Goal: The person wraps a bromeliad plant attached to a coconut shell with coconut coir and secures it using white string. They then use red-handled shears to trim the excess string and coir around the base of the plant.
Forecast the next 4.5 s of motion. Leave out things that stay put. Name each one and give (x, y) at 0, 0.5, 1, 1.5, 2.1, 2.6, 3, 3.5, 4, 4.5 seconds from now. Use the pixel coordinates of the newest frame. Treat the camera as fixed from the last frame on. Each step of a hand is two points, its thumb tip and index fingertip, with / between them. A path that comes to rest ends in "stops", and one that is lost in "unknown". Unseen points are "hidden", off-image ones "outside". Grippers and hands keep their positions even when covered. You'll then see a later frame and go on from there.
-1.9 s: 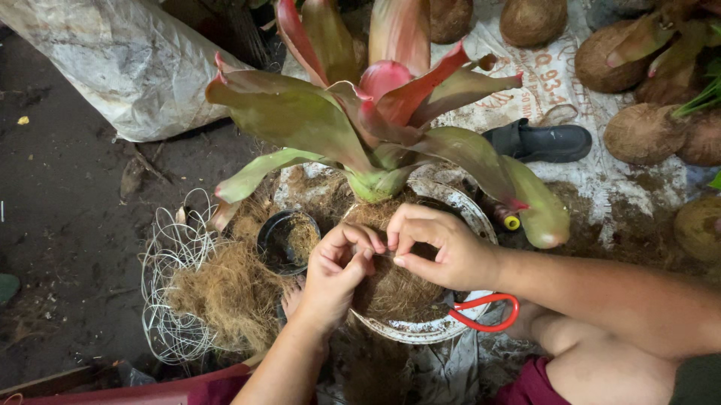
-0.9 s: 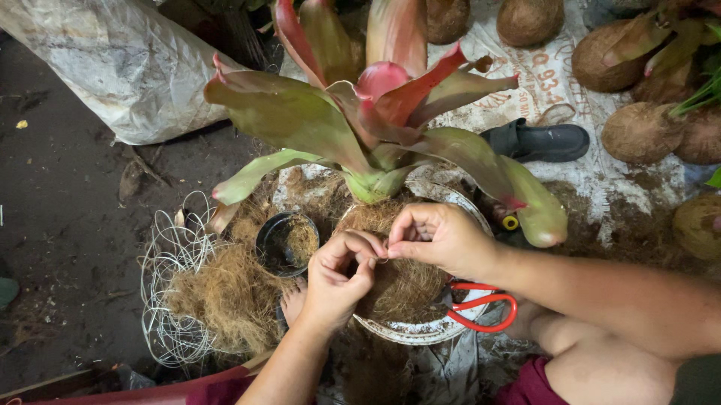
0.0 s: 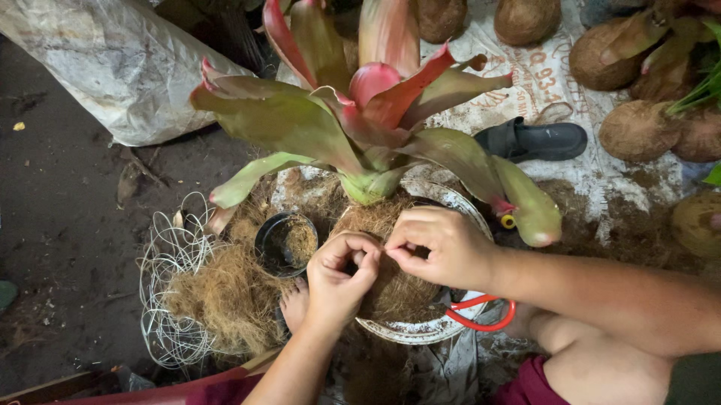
thin wrapping string: (383, 251) (381, 254) (381, 252) (379, 253) (378, 244) (375, 240) (376, 243) (368, 243) (371, 240) (382, 239)
left hand: (375, 256)/(375, 254) (376, 254)/(374, 255) (375, 256)/(372, 255) (374, 252)/(371, 248) (377, 252)/(376, 247) (354, 243)/(353, 245) (353, 244)/(354, 247) (349, 244)/(350, 246) (345, 244)/(355, 250) (379, 244)/(377, 236)
right hand: (395, 253)/(396, 247) (391, 260)/(394, 255) (390, 255)/(392, 254) (387, 252)/(386, 255) (384, 242)/(384, 251) (394, 241)/(398, 241) (392, 243)/(403, 240) (389, 247)/(394, 245) (389, 235)/(396, 236) (389, 238)/(394, 236)

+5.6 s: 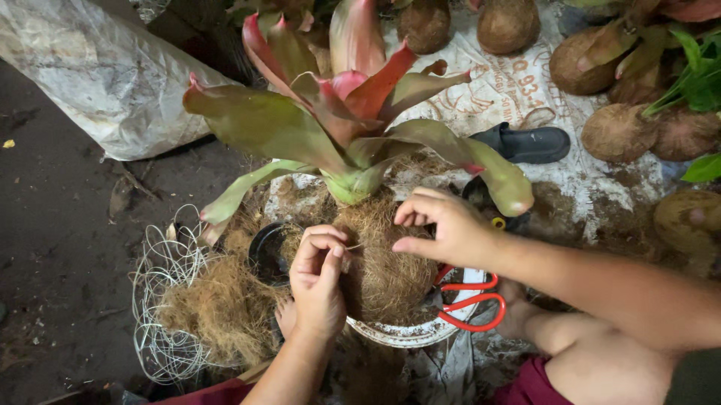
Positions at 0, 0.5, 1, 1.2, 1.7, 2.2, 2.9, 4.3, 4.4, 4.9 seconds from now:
bromeliad with coir-wrapped root ball: (354, 181) (352, 181) (350, 183) (346, 182) (339, 181) (342, 177) (308, 167) (298, 216) (314, 209) (231, 186)
thin wrapping string: (355, 246) (391, 251) (395, 266) (398, 254) hidden hidden hidden hidden hidden hidden
left hand: (341, 248)/(341, 253) (341, 245)/(342, 247) (350, 246)/(349, 251) (338, 242)/(341, 241) (327, 234)/(330, 232) (330, 232)/(321, 227) (343, 216)/(322, 191) (337, 259)/(362, 235) (351, 250)/(362, 240) (309, 216)/(310, 198)
right hand: (399, 248)/(405, 226) (453, 255)/(464, 267) (443, 292)/(447, 291) (460, 266)/(461, 255) (450, 273)/(467, 291) (422, 279)/(444, 287) (397, 279)/(410, 281) (400, 209)/(411, 212) (406, 207)/(410, 203) (382, 260)/(393, 259)

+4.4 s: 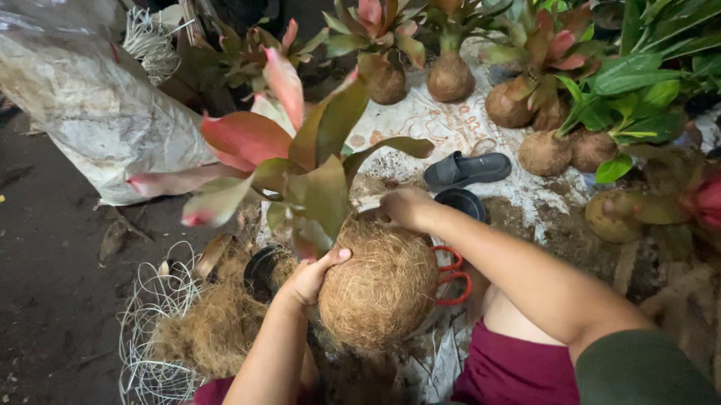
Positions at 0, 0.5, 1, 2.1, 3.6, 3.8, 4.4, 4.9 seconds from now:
bromeliad with coir-wrapped root ball: (318, 211) (258, 195) (230, 200) (228, 205) (290, 215) (298, 202) (250, 201) (280, 194)
left hand: (345, 251)/(352, 249) (311, 223)/(309, 215) (281, 226)/(311, 223) (279, 228)/(296, 225) (320, 252)/(323, 222) (327, 243)/(332, 232) (287, 250)/(298, 214) (313, 232)/(309, 210)
right hand: (385, 222)/(388, 219) (372, 242)/(380, 243) (359, 295)/(349, 281) (373, 301)/(368, 296) (370, 192)/(369, 190) (363, 236)/(370, 237) (364, 236)/(358, 234) (354, 281)/(360, 287)

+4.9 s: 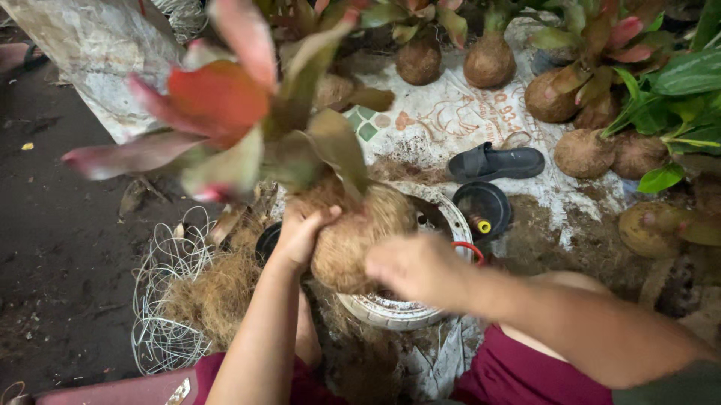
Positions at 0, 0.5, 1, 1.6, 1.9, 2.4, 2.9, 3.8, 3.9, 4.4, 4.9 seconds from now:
bromeliad with coir-wrapped root ball: (302, 169) (248, 170) (316, 181) (266, 170) (317, 194) (270, 184) (273, 192) (290, 185) (280, 181) (277, 190) (318, 200)
left hand: (333, 211)/(329, 188) (298, 218)/(323, 199) (340, 226)/(334, 195) (308, 220)/(332, 205) (342, 235)/(351, 222) (313, 213)/(317, 204) (310, 238)/(316, 206) (328, 216)/(325, 205) (316, 217)/(315, 206) (312, 238)/(332, 214) (337, 230)/(340, 237)
right hand: (372, 267)/(377, 273) (374, 246)/(365, 245) (383, 202)/(384, 201) (380, 255)/(370, 243) (406, 182)/(404, 186) (378, 290)/(382, 295) (399, 253)/(399, 244) (381, 266)/(381, 269) (391, 273)/(390, 281) (413, 243)/(412, 246) (391, 233)/(393, 237)

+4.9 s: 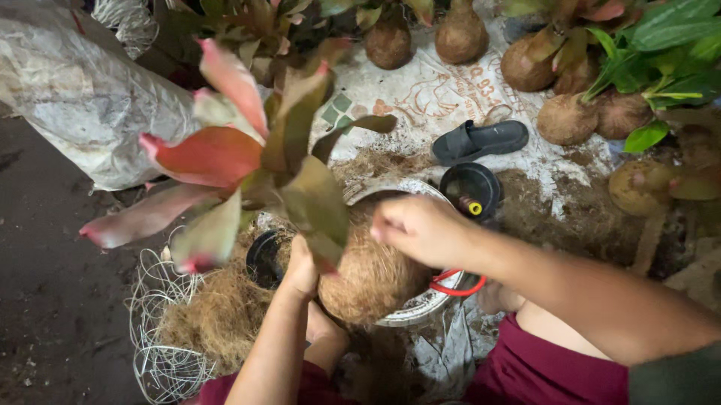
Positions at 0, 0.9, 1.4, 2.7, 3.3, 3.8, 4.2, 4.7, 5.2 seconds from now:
bromeliad with coir-wrapped root ball: (304, 205) (254, 207) (301, 201) (314, 166) (315, 171) (331, 170) (333, 158) (315, 165) (323, 191)
left hand: (328, 233)/(333, 239) (299, 257)/(317, 216) (341, 240)/(338, 223) (357, 229)/(320, 196) (300, 210)/(321, 197) (316, 219)/(328, 204) (320, 216)/(323, 199) (314, 217)/(314, 202) (305, 214)/(322, 206)
right hand: (379, 235)/(383, 238) (393, 261)/(386, 258) (368, 190)/(371, 188) (376, 193)/(380, 180) (369, 195)/(371, 180) (363, 218)/(377, 175) (398, 176)/(386, 170) (388, 178)/(381, 181) (380, 197)/(379, 195)

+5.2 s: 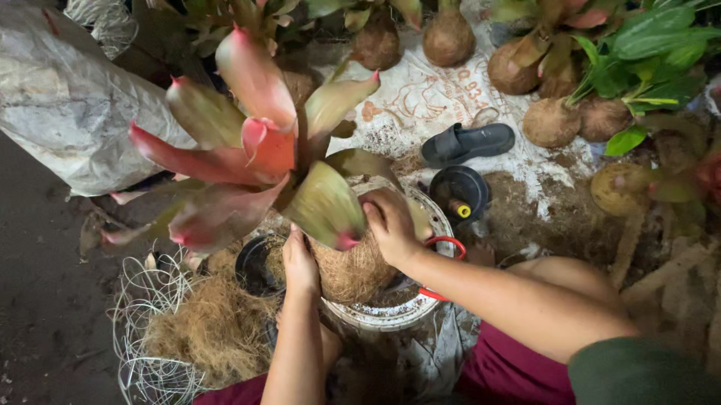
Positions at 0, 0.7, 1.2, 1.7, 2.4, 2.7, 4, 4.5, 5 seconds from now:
bromeliad with coir-wrapped root ball: (310, 200) (304, 196) (292, 185) (308, 196) (297, 198) (314, 202) (319, 179) (351, 183) (338, 175)
left hand: (291, 224)/(309, 214) (285, 223)/(309, 219) (292, 247)/(296, 230) (299, 234)/(321, 231) (315, 242)/(319, 236) (323, 248)/(309, 236) (307, 254)/(308, 240) (315, 245)/(320, 220) (312, 249)/(318, 227)
right hand: (368, 206)/(366, 203) (351, 219)/(355, 200) (370, 188)/(360, 187) (379, 208)/(391, 197) (347, 227)/(357, 193) (354, 236)/(361, 199) (388, 202)/(381, 194) (390, 208)/(388, 206) (386, 200)/(379, 197)

